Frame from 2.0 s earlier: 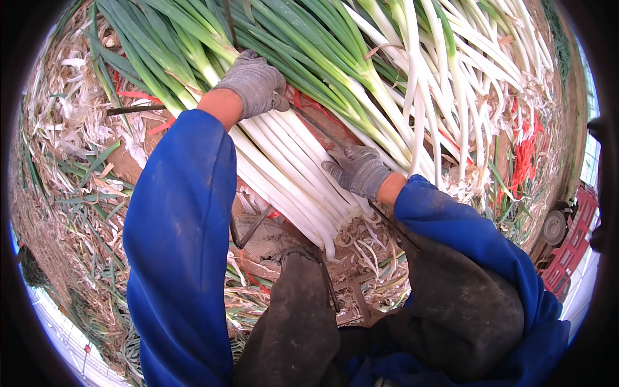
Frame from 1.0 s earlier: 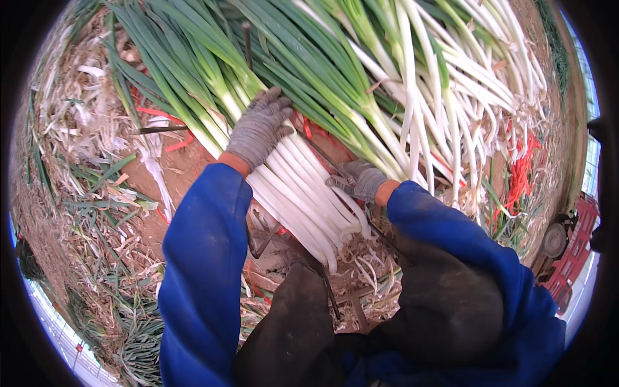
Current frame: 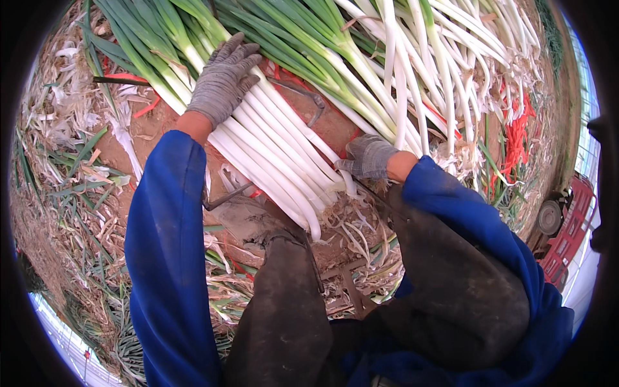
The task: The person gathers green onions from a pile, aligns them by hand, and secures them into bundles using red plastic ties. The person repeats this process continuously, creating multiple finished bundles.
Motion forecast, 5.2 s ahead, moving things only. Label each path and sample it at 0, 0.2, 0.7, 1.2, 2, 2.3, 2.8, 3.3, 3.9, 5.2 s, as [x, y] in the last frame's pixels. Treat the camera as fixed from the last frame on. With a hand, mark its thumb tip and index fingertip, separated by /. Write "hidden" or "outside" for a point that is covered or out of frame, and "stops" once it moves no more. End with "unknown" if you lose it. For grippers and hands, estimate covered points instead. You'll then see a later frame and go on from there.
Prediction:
bunch of green onions: [227, 100] [229, 100] [228, 102] [224, 102] [230, 91] [222, 98] [216, 92] [219, 96] stops
left hand: [254, 75]/[259, 55] [254, 76]/[260, 56] [248, 78]/[259, 57] [250, 80]/[257, 59] [247, 76]/[250, 52] [229, 102]/[226, 72] [226, 109]/[215, 102] [230, 105]/[219, 96] [237, 109]/[226, 108] [228, 118]/[222, 101]
right hand: [341, 165]/[358, 163] [341, 174]/[353, 168] [340, 173]/[350, 165] [343, 188]/[351, 170] [337, 174]/[347, 163] [302, 168]/[318, 159] [281, 173]/[292, 173] [283, 158]/[297, 157] [282, 162]/[304, 159] [280, 164]/[300, 161]

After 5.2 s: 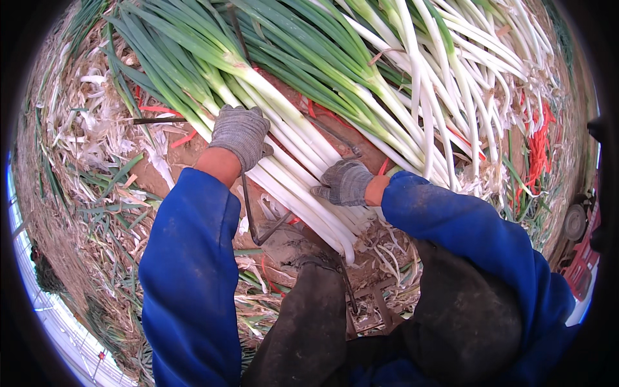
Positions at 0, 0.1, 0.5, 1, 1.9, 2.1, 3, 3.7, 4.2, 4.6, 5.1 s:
bunch of green onions: hidden hidden hidden hidden hidden hidden hidden [408, 20] [424, 7] [479, 91] [496, 107]
left hand: [265, 150]/[257, 134] [265, 149]/[258, 133] [272, 143]/[258, 131] [273, 145]/[263, 132] [256, 123]/[258, 106] [258, 125]/[253, 112] [268, 152]/[241, 108] [259, 146]/[238, 112] [388, 85]/[383, 72] [484, 124]/[462, 137] [502, 109]/[479, 111]
right hand: [316, 192]/[333, 188] [316, 192]/[333, 188] [302, 187]/[317, 188] [297, 177]/[314, 181] [303, 182]/[322, 187] [306, 209]/[331, 203] [308, 209]/[331, 202] [422, 108]/[429, 90] [455, 87]/[457, 79] [482, 202]/[482, 185] [499, 231]/[494, 214]

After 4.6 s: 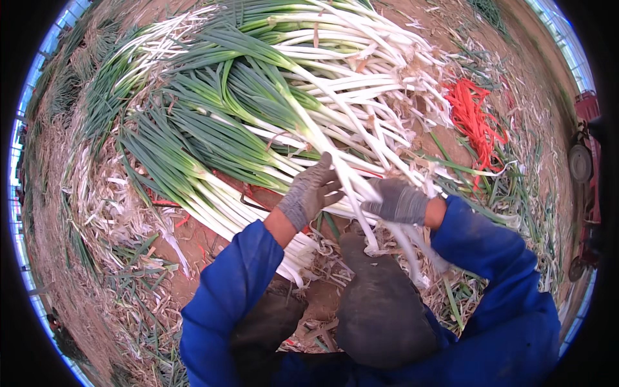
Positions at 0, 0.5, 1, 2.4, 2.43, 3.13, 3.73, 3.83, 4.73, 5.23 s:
bunch of green onions: [317, 135] [335, 137] [340, 176] [276, 146] [275, 147] [274, 146] [286, 148] [282, 145] [319, 151] [323, 147]
left hand: [326, 154]/[337, 168] [353, 133]/[348, 144] [269, 132]/[305, 119] [329, 188]/[336, 184] [328, 188]/[335, 183] [326, 189]/[334, 183] [351, 190]/[358, 186] [356, 190]/[362, 187] [407, 215]/[408, 214] [415, 221]/[416, 219]
right hand: [364, 205]/[371, 194] [387, 220]/[388, 210] [457, 268]/[457, 251] [378, 150]/[383, 142] [380, 146]/[384, 140] [369, 147]/[372, 135] [369, 179]/[379, 180] [366, 190]/[376, 184] [408, 209]/[404, 207] [413, 245]/[404, 237]

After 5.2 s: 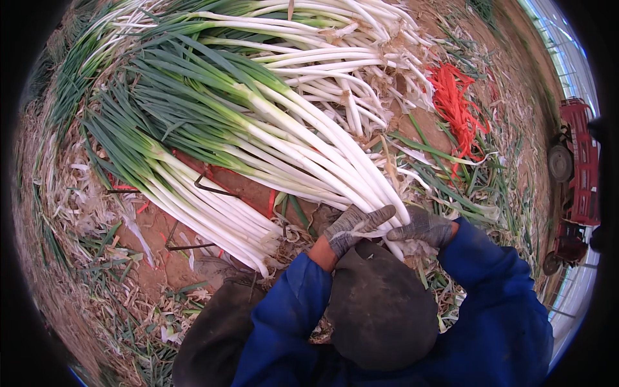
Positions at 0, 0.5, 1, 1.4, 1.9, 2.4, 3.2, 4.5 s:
bunch of green onions: [285, 121] [297, 147] [485, 177] [143, 143] [177, 182] [175, 178] [176, 177] [173, 185]
left hand: [390, 208]/[391, 205] [313, 144]/[347, 130] [475, 57]/[474, 51] [69, 58]/[103, 39] [166, 154]/[173, 154] [201, 192]/[179, 178] unknown
right hand: [387, 235]/[377, 224] [445, 272]/[435, 249] [495, 307]/[491, 276] [296, 232]/[290, 208] [257, 249]/[264, 238] [258, 247]/[276, 227] [246, 248]/[263, 247] [247, 251]/[266, 251]

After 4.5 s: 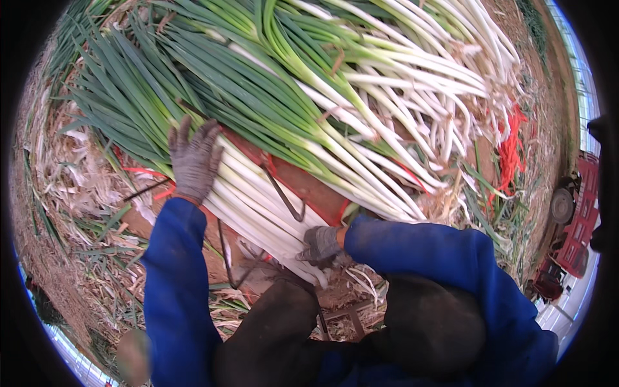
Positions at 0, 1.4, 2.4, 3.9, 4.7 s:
bunch of green onions: [222, 179] [263, 210] stops
bunch of green onions: [331, 155] [399, 161] [378, 97] [400, 107] [394, 98]
left hand: [220, 146]/[219, 125] [383, 151]/[393, 127] [400, 131]/[396, 125] [438, 169]/[429, 154] [438, 164]/[432, 154]
right hand: [302, 259]/[319, 258] [452, 263]/[466, 207] [420, 195]/[415, 186] [452, 231]/[438, 223] [449, 247]/[447, 243]

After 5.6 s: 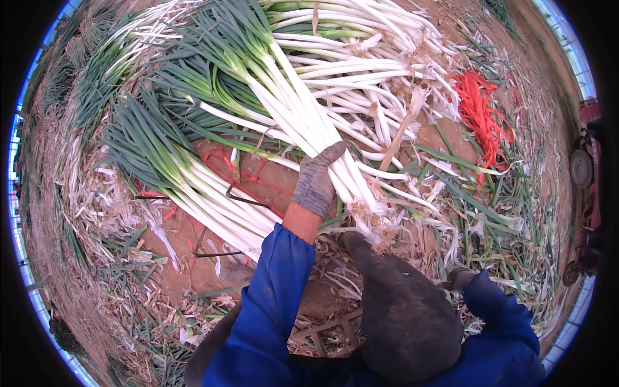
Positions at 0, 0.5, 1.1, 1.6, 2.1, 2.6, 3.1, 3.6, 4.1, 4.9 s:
bunch of green onions: [292, 104] [292, 115] [295, 115] [298, 118] [303, 117] [309, 116] [310, 119] [338, 108] [352, 112] [344, 140]
left hand: [341, 147]/[338, 144] [353, 155]/[346, 156] [349, 164]/[348, 168] [344, 175]/[343, 169] [352, 172]/[349, 164] [366, 177]/[371, 181] [357, 161]/[365, 166] [386, 173]/[381, 175] [342, 149]/[340, 158] [341, 165]/[341, 168]
right hand: [436, 276]/[444, 273] [348, 198]/[349, 176] [371, 163]/[372, 163] [354, 178]/[356, 170] [359, 169]/[363, 162] [373, 177]/[366, 173] [389, 201]/[376, 182] [404, 189]/[401, 178] [418, 195]/[419, 174] [392, 234]/[383, 218]

